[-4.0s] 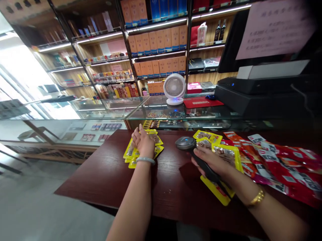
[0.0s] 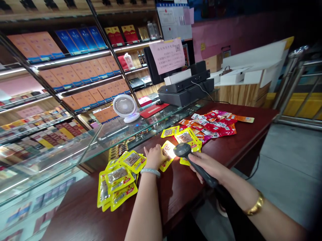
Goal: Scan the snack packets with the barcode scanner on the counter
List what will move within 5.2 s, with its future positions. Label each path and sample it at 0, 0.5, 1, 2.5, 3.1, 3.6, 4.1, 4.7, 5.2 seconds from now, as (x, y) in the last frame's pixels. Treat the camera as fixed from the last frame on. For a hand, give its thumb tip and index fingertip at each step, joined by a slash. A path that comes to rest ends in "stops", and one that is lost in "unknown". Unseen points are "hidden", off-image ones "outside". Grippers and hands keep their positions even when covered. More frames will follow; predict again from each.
dark handheld barcode scanner: (192, 161) (191, 164) (213, 154) (211, 155) (221, 151) (218, 147) (217, 151) (219, 156) (218, 159)
yellow snack packet: (168, 155) (145, 161) (143, 160) (143, 160) (143, 160) hidden hidden hidden hidden
yellow snack packet: (195, 145) (195, 145) (195, 145) (153, 165) (151, 175) stops
yellow snack packet: (185, 138) (185, 138) (185, 138) (185, 138) (186, 134) (169, 145) (150, 157) (151, 160) (151, 160)
left hand: (169, 157)/(161, 151) (146, 156)/(141, 150) (180, 147)/(177, 150) (147, 165)/(136, 158) (186, 141)/(179, 139) unknown
right hand: (189, 154)/(190, 162) (187, 158)/(188, 164) (208, 147)/(207, 154) (208, 150)/(204, 157) (216, 144)/(214, 151) (219, 141)/(210, 149) (216, 144)/(213, 154) (216, 148)/(215, 159) (216, 150)/(214, 161)

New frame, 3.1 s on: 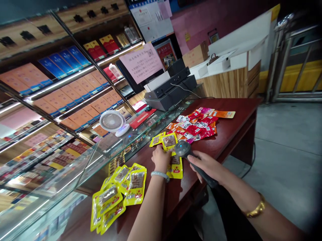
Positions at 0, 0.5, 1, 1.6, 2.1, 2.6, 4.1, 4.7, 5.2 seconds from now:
dark handheld barcode scanner: (194, 161) (188, 160) (187, 165) (191, 168) (189, 172) (153, 170) (163, 161) (151, 176) (148, 180)
yellow snack packet: (170, 142) (154, 156) (136, 173) (135, 177) stops
yellow snack packet: (175, 167) (175, 167) (175, 167) (172, 170) (162, 172) hidden (110, 191) stops
yellow snack packet: (157, 139) (157, 139) (157, 139) (157, 139) (157, 139) (157, 139) (155, 157) (129, 173) (117, 185)
right hand: (187, 156)/(189, 162) (187, 155)/(183, 162) (185, 159)/(185, 167) (186, 162)/(189, 171) (184, 165)/(187, 174) (148, 163)/(154, 171) (158, 154)/(164, 163) (144, 170)/(151, 177) (141, 175)/(150, 181)

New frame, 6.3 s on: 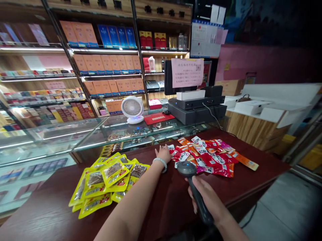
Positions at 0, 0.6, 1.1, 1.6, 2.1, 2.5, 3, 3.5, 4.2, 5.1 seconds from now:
dark handheld barcode scanner: (194, 187) (188, 183) (178, 180) (174, 177) (176, 176) (185, 178) (189, 182) (184, 187) (180, 189) (187, 186)
red and white snack packet: (172, 150) (164, 148) (168, 153) (160, 151) (148, 153) (144, 152) stops
red and white snack packet: hidden (170, 174) (170, 174) (170, 174) (170, 174) (170, 174) (179, 179) (172, 172) (149, 164) (148, 168)
red and white snack packet: hidden hidden hidden hidden hidden (175, 156) (175, 156) (175, 156) (175, 156) (170, 168)
left hand: (174, 153)/(166, 144) (162, 152)/(160, 150) (163, 155)/(161, 152) (155, 153)/(153, 150) (147, 157)/(146, 152) (148, 159)/(147, 155) (176, 171)/(173, 170) (167, 160)/(169, 164) (147, 151)/(144, 149) (173, 166)/(164, 160)
right hand: (193, 175)/(189, 183) (187, 176)/(183, 182) (177, 172)/(176, 180) (173, 168)/(172, 175) (175, 167)/(174, 175) (185, 170)/(184, 179) (189, 173)/(188, 182) (183, 178)/(181, 185) (179, 180)/(176, 186) (187, 176)/(183, 182)

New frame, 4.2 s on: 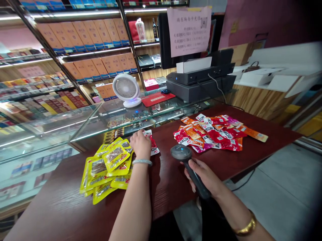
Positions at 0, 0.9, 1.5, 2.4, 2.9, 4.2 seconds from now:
dark handheld barcode scanner: (189, 168) (197, 164) (197, 162) (196, 163) (200, 160) (199, 165)
red and white snack packet: (153, 147) (155, 156) stops
red and white snack packet: (181, 137) (176, 148) (180, 150) (152, 143) (151, 145) hidden
orange snack packet: (191, 135) (191, 135) (191, 135) (191, 135) (191, 135) (168, 142)
left hand: (149, 134)/(146, 132) (178, 146)/(169, 141) (180, 150)/(174, 142) (152, 142)/(146, 136) (181, 136)/(174, 135) (161, 139)/(157, 138)
right hand: (188, 160)/(184, 165) (197, 155)/(192, 160) (197, 155)/(195, 162) (198, 154)/(190, 160) (204, 152)/(193, 155) (202, 156)/(192, 160)

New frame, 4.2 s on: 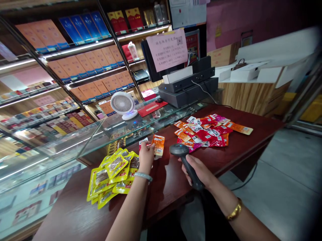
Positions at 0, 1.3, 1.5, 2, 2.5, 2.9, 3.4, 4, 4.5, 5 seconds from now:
dark handheld barcode scanner: (186, 163) (197, 163) (208, 159) (209, 160) (200, 163) (189, 170) (196, 166) (205, 163) (193, 163) (187, 165)
orange snack packet: (158, 146) (152, 152) (150, 153) stops
orange snack packet: (183, 135) (183, 135) (183, 135) (183, 132) (175, 138) (155, 146) (145, 152) (145, 152) (145, 152) hidden
orange snack packet: hidden hidden hidden hidden hidden (188, 140) (188, 140) (185, 139) (175, 151) (155, 145)
left hand: (155, 144)/(152, 144) (152, 150)/(148, 146) (172, 142)/(168, 141) (181, 134)/(178, 135) (173, 139)/(170, 139) (152, 147)/(148, 146) (171, 145)/(167, 141) (185, 146)/(176, 143) (175, 158)/(168, 154) (156, 152)/(150, 148)
right hand: (187, 154)/(181, 160) (196, 157)/(194, 161) (206, 153)/(204, 158) (207, 152)/(205, 158) (200, 155)/(199, 162) (187, 164)/(186, 168) (194, 160)/(192, 164) (203, 156)/(202, 162) (190, 156)/(190, 162) (185, 158)/(185, 164)

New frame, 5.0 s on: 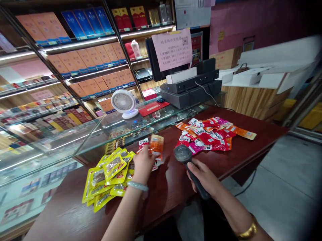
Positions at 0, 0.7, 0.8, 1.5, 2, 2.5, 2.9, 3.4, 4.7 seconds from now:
dark handheld barcode scanner: (190, 169) (204, 165) (206, 166) (192, 173) (186, 174) (202, 169) (211, 168) (202, 168) (223, 164)
orange snack packet: (156, 147) (143, 151) stops
red and white snack packet: (184, 141) (185, 142) (186, 142) (171, 143) (145, 145) (154, 143) stops
magenta snack packet: (195, 148) (195, 148) (195, 148) (195, 148) (195, 148) (195, 148) (196, 145) (182, 152) (155, 149)
left hand: (156, 154)/(150, 149) (182, 143)/(175, 141) (185, 142)/(177, 142) (167, 146)/(166, 145) (146, 147)/(142, 145) (176, 147)/(172, 142) (190, 149)/(186, 145) (180, 158)/(174, 150) (205, 136)/(196, 140)
right hand: (188, 162)/(187, 167) (203, 158)/(201, 164) (205, 158)/(203, 165) (190, 166)/(189, 172) (184, 166)/(184, 172) (201, 162)/(199, 168) (210, 160)/(208, 167) (201, 160)/(202, 168) (222, 156)/(218, 163)

